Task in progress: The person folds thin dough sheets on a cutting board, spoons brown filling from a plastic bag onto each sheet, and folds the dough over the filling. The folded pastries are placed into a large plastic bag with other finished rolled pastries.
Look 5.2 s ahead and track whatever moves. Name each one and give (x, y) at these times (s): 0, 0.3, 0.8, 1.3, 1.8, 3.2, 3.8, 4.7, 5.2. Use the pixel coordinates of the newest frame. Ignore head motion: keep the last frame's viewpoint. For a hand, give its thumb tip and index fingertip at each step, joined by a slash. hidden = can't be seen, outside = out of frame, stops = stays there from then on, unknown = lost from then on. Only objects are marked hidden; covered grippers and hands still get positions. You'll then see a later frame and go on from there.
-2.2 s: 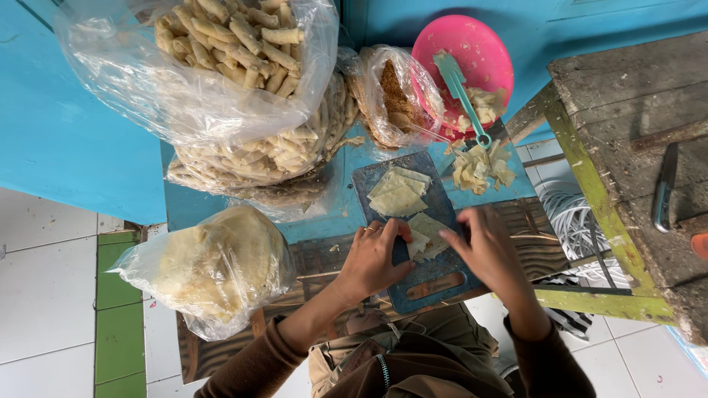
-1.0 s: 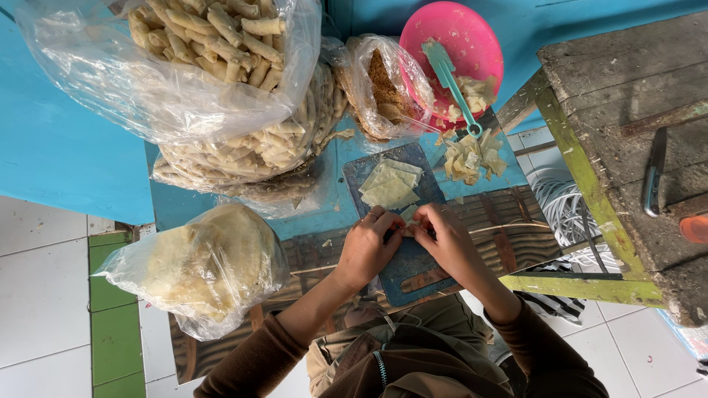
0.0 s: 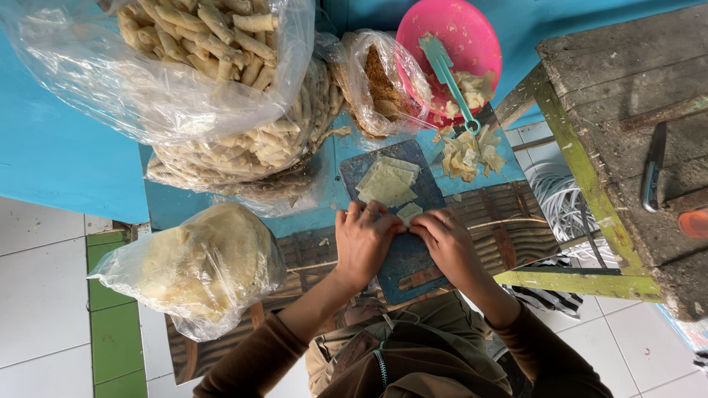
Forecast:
thin dough sheet pastry: (407, 218) (406, 211) (407, 206) (426, 162) hidden hidden hidden hidden hidden
small spoon: hidden hidden hidden hidden hidden (404, 114) (402, 185) hidden hidden
left hand: (402, 228)/(396, 224) (401, 212)/(392, 208) (396, 195)/(390, 187) (379, 190)/(364, 184) (381, 192)/(377, 181) (377, 193)/(367, 174) (377, 196)/(365, 170) (393, 206)/(375, 177) (380, 213)/(384, 195)
right hand: (416, 230)/(416, 223) (415, 216)/(419, 208) (424, 213)/(416, 203) (438, 174)/(434, 152) (332, 32)/(334, 20) (423, 126)/(415, 121) (425, 195)/(421, 185) (412, 152)/(421, 150) (407, 175)/(414, 165)

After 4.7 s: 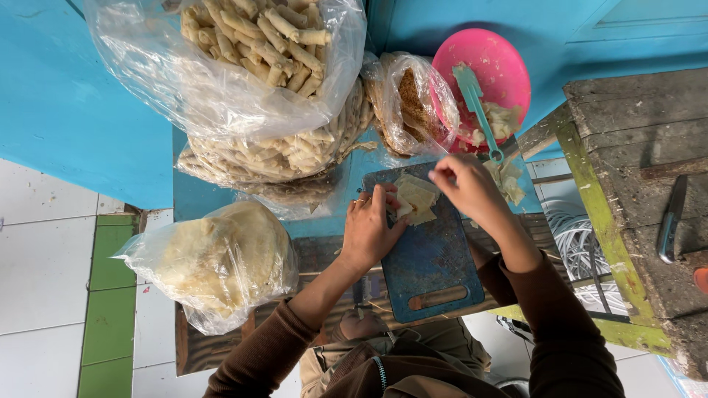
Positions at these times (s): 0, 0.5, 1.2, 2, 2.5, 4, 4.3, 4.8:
thin dough sheet pastry: (414, 199) (410, 199) (406, 201) (405, 196) (406, 196) (404, 191) stops
left hand: (406, 223)/(392, 193) (393, 228)/(399, 211) (385, 217)/(393, 211) (401, 209)/(393, 201) (395, 202)/(393, 199) (393, 194)/(384, 192) (395, 195)/(391, 192) (393, 187)/(381, 183)
right hand: (431, 173)/(440, 171) (423, 194)/(431, 185) (421, 227)/(414, 199) (411, 205)/(413, 197) (411, 215)/(410, 203) (409, 190)/(414, 186) (415, 199)/(408, 190) (420, 192)/(407, 180)

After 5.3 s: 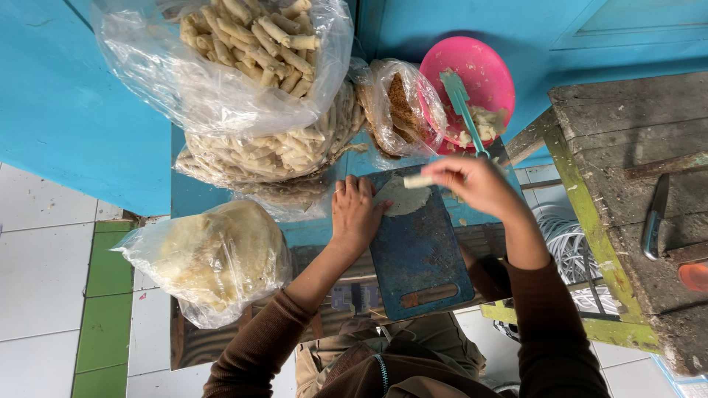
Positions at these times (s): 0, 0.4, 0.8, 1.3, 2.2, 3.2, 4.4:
thin dough sheet pastry: (403, 197) (403, 197) (416, 192) (408, 215) (406, 215) (406, 215) (402, 210)
small spoon: hidden hidden (417, 135) (412, 137) (424, 187) (426, 167) (408, 132)
left hand: (388, 200)/(370, 189) (394, 196)/(381, 187) (417, 171)/(405, 159) (388, 220)/(380, 208) (397, 228)/(377, 202) (395, 229)/(382, 203) (392, 221)/(390, 218)
right hand: (433, 176)/(426, 170) (343, 45)/(346, 35) (416, 141)/(421, 131) (421, 142)/(424, 136) (456, 200)/(454, 192) (458, 178)/(457, 171) (404, 233)/(407, 219)

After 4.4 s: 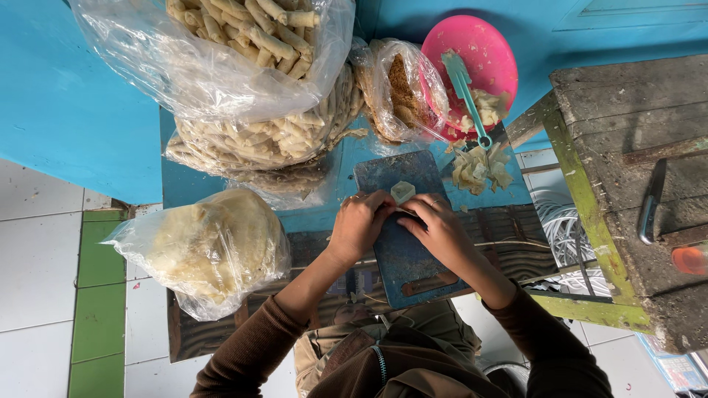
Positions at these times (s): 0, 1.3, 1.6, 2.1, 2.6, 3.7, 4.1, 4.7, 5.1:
thin dough sheet pastry: (402, 198) (399, 193) (400, 193) (402, 189) (403, 148) hidden hidden hidden hidden
clear plastic bag of dough sheets: (209, 251) (209, 251) (209, 251) (209, 251) (209, 251) (285, 236) (296, 232) stops
left hand: (390, 209)/(388, 206) (392, 199)/(384, 194) (393, 196)/(388, 195) (392, 185)/(382, 180) (335, 235)/(320, 217) (260, 253)/(276, 230) (291, 263)/(244, 253) (245, 271)/(247, 265) (239, 275)/(247, 273)
right hand: (403, 220)/(405, 207) (406, 198)/(410, 193) (408, 199)/(407, 193) (405, 187)/(407, 178) (412, 154)/(406, 140) (337, 251)/(337, 176) (414, 200)/(427, 178) (333, 246)/(312, 213) (309, 236)/(314, 221)

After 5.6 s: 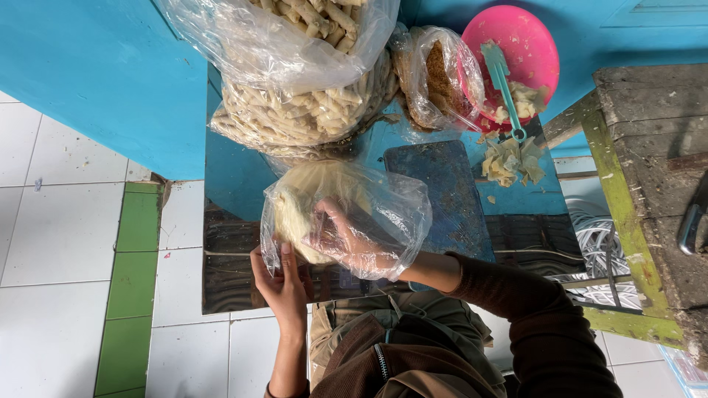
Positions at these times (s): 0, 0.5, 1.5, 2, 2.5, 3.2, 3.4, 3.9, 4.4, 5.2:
clear plastic bag of dough sheets: (325, 216) (330, 211) (330, 236) (255, 194) (257, 187) stops
thick stack of cut dough sheets: (326, 230) (446, 203) (464, 213) (464, 213) (454, 217) (382, 161) (385, 161) (407, 183) (396, 189) (400, 188)
left hand: (288, 245)/(281, 239) (277, 243)/(245, 228) (283, 248)/(282, 226) (219, 214)/(218, 214) (266, 217)/(227, 204) (349, 154)/(401, 144) (367, 173)/(382, 142) (419, 210)/(395, 153) (405, 190)/(407, 163) (415, 198)/(406, 154)
right hand: (307, 243)/(317, 209) (467, 191)/(458, 181) (381, 211)/(369, 186) (317, 245)/(303, 224) (439, 220)/(432, 183) (415, 196)/(408, 184) (403, 190)/(405, 175) (427, 184)/(428, 169) (411, 186)/(410, 182) (418, 186)/(414, 179)

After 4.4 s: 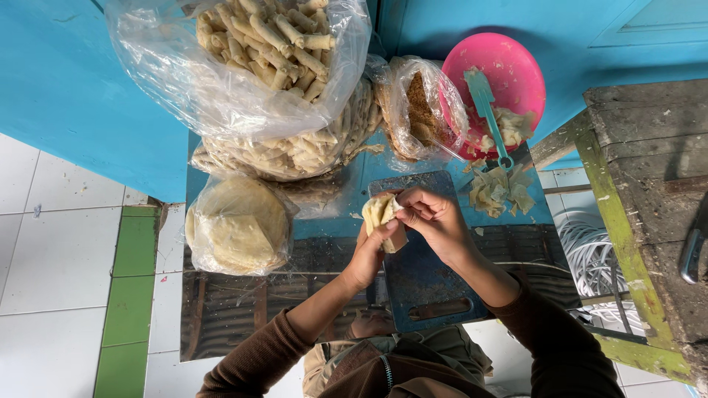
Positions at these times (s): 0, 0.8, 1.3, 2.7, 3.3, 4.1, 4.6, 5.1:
thick stack of cut dough sheets: (383, 219) (385, 220) (367, 214) (395, 215) (385, 211) (351, 196) (364, 200) (363, 206)
thin cut dough sheet: hidden hidden (388, 209) (449, 211) (414, 188) hidden hidden hidden
left hand: (392, 220)/(395, 190) (401, 230)/(392, 183) (361, 211)/(374, 176) (394, 204)/(414, 181) (380, 197)/(408, 188) (331, 181)/(362, 169) (357, 181)/(377, 179) (341, 195)/(374, 166)
right hand: (399, 215)/(398, 210) (404, 216)/(400, 209) (407, 211)/(414, 207) (450, 209)/(445, 202) (414, 209)/(417, 183) (433, 201)/(419, 199) (445, 207)/(416, 201) (391, 211)/(390, 201)

